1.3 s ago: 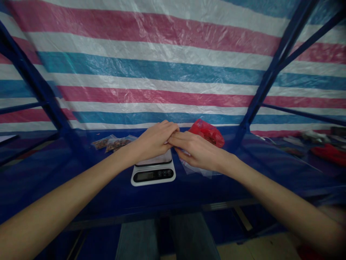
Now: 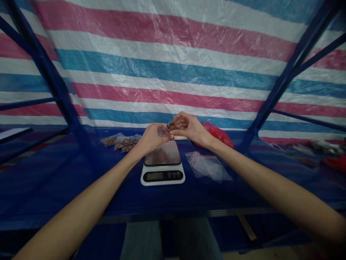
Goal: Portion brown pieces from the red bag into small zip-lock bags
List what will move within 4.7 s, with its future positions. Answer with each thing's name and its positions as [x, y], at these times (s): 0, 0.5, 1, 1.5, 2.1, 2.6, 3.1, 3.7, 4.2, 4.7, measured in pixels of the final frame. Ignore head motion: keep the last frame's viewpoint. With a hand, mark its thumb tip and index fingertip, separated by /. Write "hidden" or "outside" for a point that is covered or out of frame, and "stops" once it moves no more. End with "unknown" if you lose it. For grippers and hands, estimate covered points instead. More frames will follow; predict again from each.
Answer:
small zip-lock bag of brown pieces: [163, 132] [162, 129] [158, 135] [179, 139] [184, 137] [182, 136] [182, 142] [184, 146] [137, 117] [129, 136]
small clear plastic cup: [172, 126] [173, 123] [181, 134] [192, 147] stops
left hand: [172, 136]/[169, 136] [172, 134]/[170, 133] [165, 119]/[167, 119] [188, 127]/[181, 131] [178, 127]/[177, 132] [178, 126]/[177, 129] [185, 130]/[182, 134] [187, 134]/[183, 137] [144, 107]/[140, 111] [131, 131]/[132, 128]
right hand: [169, 134]/[174, 123] [161, 129]/[157, 123] [180, 133]/[185, 136] [188, 124]/[185, 133] [190, 126]/[191, 134] [188, 128]/[187, 133] [185, 131]/[185, 138] [185, 132]/[187, 140] [217, 120]/[213, 121] [211, 140]/[207, 138]

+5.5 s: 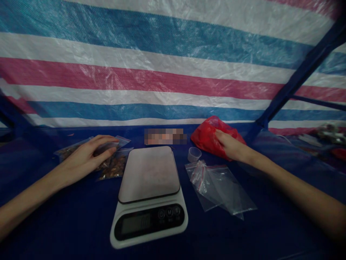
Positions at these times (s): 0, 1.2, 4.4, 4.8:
right hand: [210, 141]/[205, 143] [225, 123]/[222, 124] [211, 165]/[212, 165] [212, 137]/[208, 139]

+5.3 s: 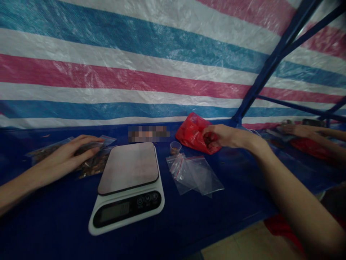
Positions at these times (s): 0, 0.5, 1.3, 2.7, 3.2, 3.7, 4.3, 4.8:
right hand: [210, 146]/[203, 144] [204, 142]/[199, 142] [189, 138]/[187, 142] [189, 138]/[188, 142] [185, 136]/[186, 140] [186, 138]/[187, 136] [195, 125]/[191, 125] [197, 129]/[195, 129]

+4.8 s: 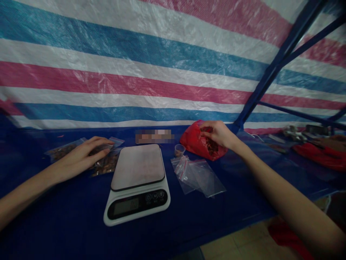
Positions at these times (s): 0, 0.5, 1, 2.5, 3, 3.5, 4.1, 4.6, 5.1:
right hand: [200, 133]/[198, 133] [184, 142]/[182, 139] [182, 144]/[178, 144] [182, 143]/[181, 143] [180, 147]/[173, 139] [176, 148]/[169, 142] [177, 142]/[174, 142] [198, 128]/[191, 130] [199, 134]/[194, 134]

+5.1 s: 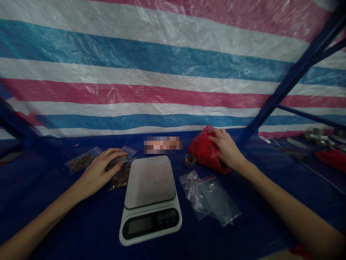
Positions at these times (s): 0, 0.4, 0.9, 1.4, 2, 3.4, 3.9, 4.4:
right hand: [209, 144]/[204, 144] [202, 150]/[195, 153] [202, 152]/[198, 150] [209, 153]/[204, 145] [216, 134]/[213, 135] [210, 141]/[207, 142] [211, 152]/[204, 151] [219, 134]/[215, 134]

